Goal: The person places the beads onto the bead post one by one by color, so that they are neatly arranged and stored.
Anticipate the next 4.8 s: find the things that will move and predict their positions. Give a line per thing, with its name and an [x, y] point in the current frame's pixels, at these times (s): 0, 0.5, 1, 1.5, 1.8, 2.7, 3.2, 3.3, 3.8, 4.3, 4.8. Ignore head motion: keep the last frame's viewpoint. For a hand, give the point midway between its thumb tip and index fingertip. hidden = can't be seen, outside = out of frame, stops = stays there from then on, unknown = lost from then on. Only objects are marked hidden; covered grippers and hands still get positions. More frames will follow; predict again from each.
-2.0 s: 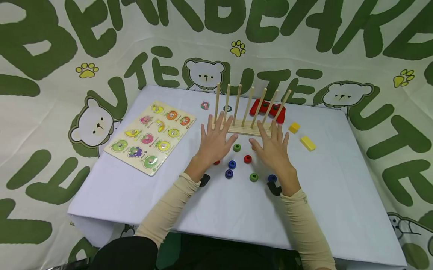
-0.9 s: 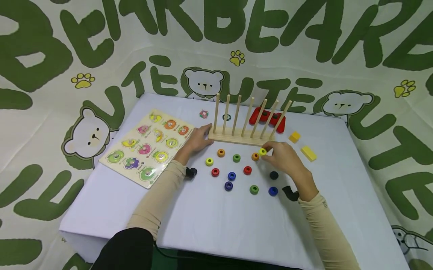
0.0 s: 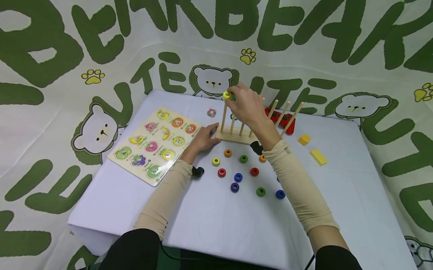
yellow bead: [227, 95] [222, 132] stops
yellow bead: [216, 161] [216, 161] [215, 161] [216, 159] [222, 133] [226, 93] [224, 117] [222, 128] stops
red bead: [222, 173] [222, 173] [222, 173] [222, 173] [222, 173] [222, 173] [222, 173] [222, 173] [222, 173] [221, 172] [236, 118]
right hand: [223, 95] [222, 97] [211, 162] [211, 160] [215, 135] [223, 92] [223, 95] [224, 97] [222, 165] [218, 173] [233, 120]

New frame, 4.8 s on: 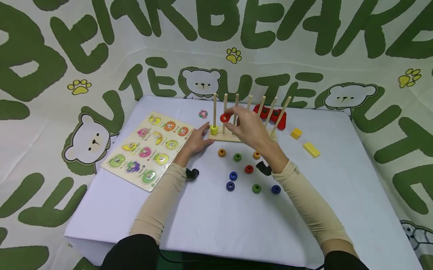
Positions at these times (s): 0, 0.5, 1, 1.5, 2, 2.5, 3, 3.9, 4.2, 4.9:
red bead: [225, 118] [226, 93] [226, 98] [223, 132] stops
red bead: [249, 169] [249, 169] [249, 169] [249, 169] [247, 168] [241, 118] [226, 94] [223, 129] stops
right hand: [220, 119] [222, 93] [221, 97] [237, 146] [243, 170] [235, 120] [220, 93] [225, 107] [224, 160] [225, 191]

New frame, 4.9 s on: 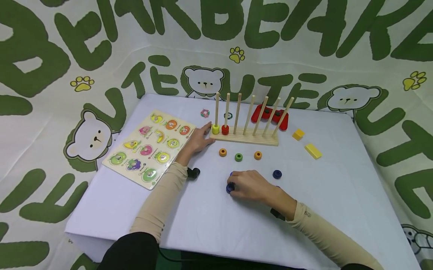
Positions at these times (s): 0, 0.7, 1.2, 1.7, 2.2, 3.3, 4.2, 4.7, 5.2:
dark purple bead: [230, 187] [238, 97] [240, 94] [240, 96] [234, 133] stops
dark purple bead: [277, 174] [277, 174] [277, 174] [277, 174] [277, 174] [265, 150] [240, 93] [239, 97] [234, 129]
right hand: [226, 191] [233, 97] [235, 93] [235, 95] [251, 100] [264, 152] [236, 94] [236, 97] [237, 131]

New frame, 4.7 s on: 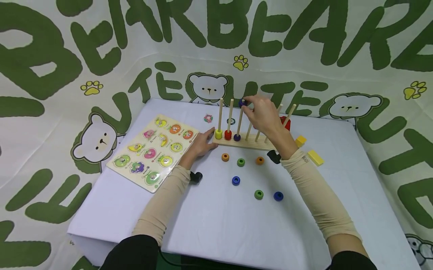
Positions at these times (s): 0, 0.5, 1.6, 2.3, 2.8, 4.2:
dark purple bead: [243, 103] [237, 134] stops
green bead: [241, 162] [241, 162] [247, 145] [257, 101] [256, 105] [246, 138]
right hand: [239, 102] [240, 136] [243, 146] [254, 101] [253, 106] [254, 197]

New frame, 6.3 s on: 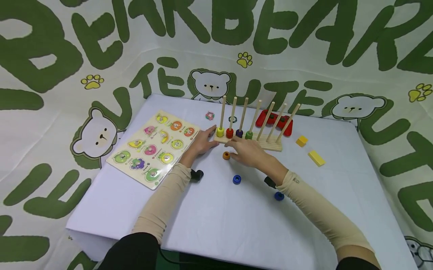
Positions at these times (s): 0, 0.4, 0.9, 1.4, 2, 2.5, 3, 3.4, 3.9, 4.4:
orange bead: [226, 155] [226, 158] [242, 147] [275, 103] [273, 104] [259, 139] stops
orange bead: [262, 160] [262, 160] [262, 160] [262, 160] [262, 160] [262, 160] [262, 161] [262, 160] [273, 126] [274, 101]
right hand: [224, 152] [221, 160] [237, 149] [271, 103] [270, 104] [271, 122] [258, 163] [258, 162] [269, 128] [270, 101]

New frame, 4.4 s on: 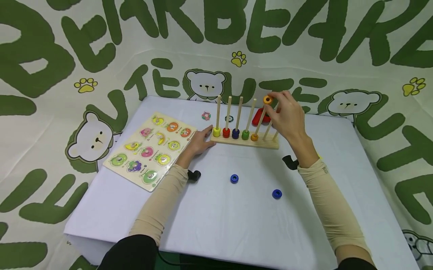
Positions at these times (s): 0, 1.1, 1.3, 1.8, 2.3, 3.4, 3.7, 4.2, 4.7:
orange bead: [268, 100] [255, 134] stops
blue bead: [234, 178] [234, 178] [234, 178] [234, 177] [274, 116] [264, 137] stops
blue bead: [277, 194] [277, 194] [277, 194] [277, 194] [277, 194] [277, 194] [277, 194] [276, 194] [273, 165]
right hand: [264, 99] [241, 152] [231, 178] [231, 178] [271, 118] [280, 103] [278, 135] [274, 197] [271, 166]

